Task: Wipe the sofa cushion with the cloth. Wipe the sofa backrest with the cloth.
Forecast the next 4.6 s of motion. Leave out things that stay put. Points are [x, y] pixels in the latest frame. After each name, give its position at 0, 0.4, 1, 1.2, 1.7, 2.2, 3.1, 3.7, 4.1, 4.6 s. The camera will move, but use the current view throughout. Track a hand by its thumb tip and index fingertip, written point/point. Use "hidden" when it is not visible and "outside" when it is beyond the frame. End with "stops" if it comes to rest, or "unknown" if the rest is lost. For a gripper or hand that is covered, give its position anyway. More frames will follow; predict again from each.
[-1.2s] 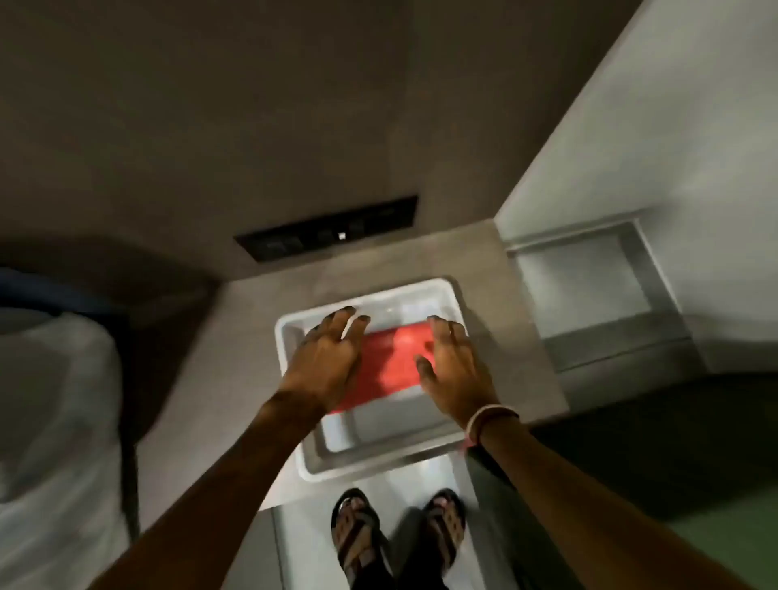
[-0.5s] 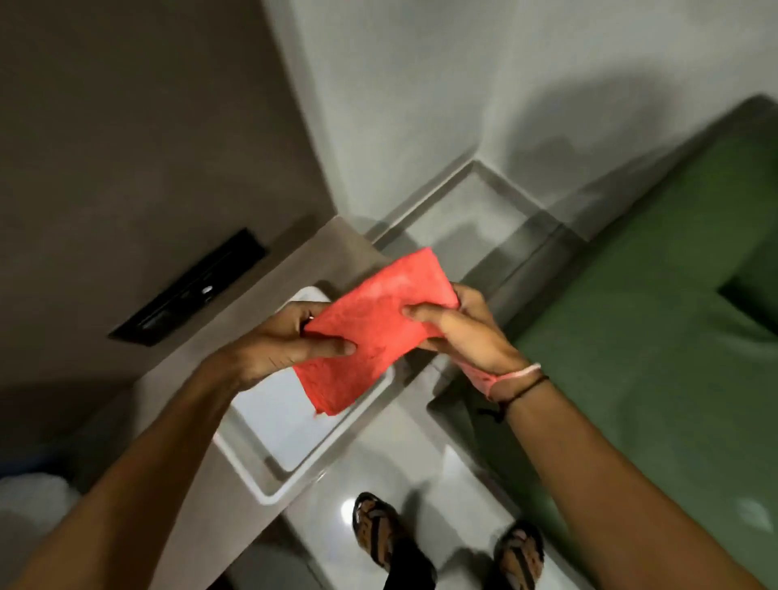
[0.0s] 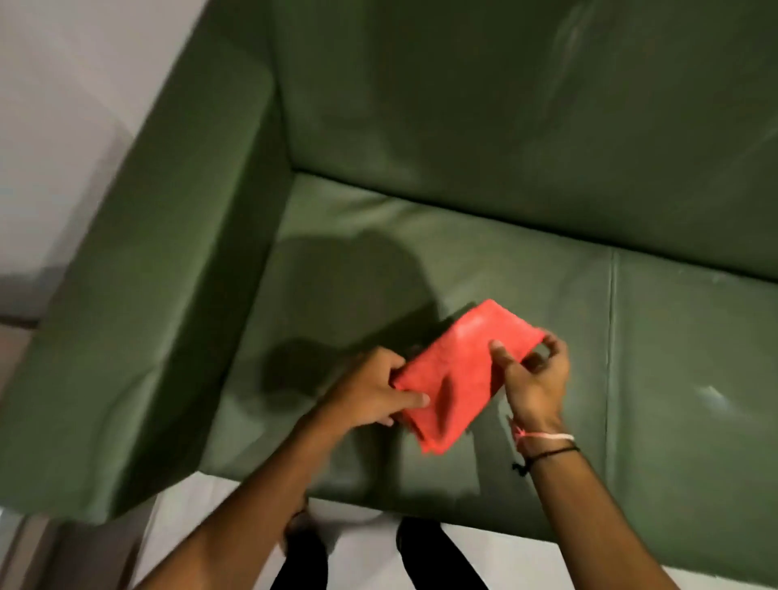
red cloth: [466, 372] [489, 326] [446, 318] [479, 407] [727, 392] [764, 317] [657, 357] [617, 328] [714, 401] outside
left hand: [424, 396]/[411, 386] [330, 326]/[329, 293] [335, 325]/[327, 289] [414, 327]/[407, 292] [635, 352]/[636, 314] [609, 311]/[603, 276] [607, 310]/[599, 278] [540, 310]/[526, 277] [674, 304]/[673, 272] outside
right hand: [496, 348]/[525, 330] [458, 311]/[498, 295] [417, 321]/[437, 284] [460, 415]/[466, 370] [697, 376]/[732, 356] [741, 303]/outside [629, 368]/[635, 330] [616, 360]/[595, 315] [704, 420]/[703, 380] outside

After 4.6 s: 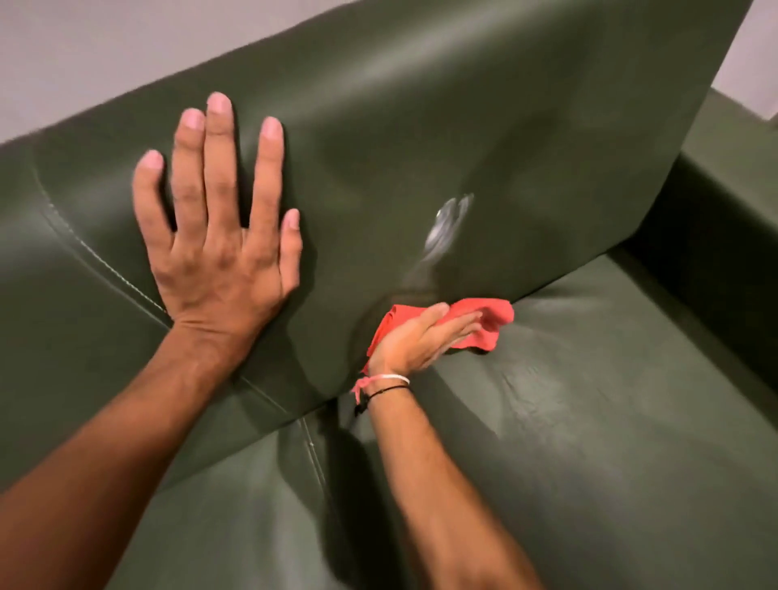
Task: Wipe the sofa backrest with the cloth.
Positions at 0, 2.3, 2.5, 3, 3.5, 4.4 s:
red cloth: [438, 328] [426, 213] [280, 227] [255, 238] outside [138, 519]
left hand: [276, 208]/[251, 126] [202, 243]/[118, 173] [97, 272]/[5, 198] [60, 292]/outside outside outside
right hand: [444, 309]/[477, 318] [408, 261]/[383, 218] [265, 290]/[209, 243] [246, 283]/[192, 227] outside [145, 545]/[97, 564]

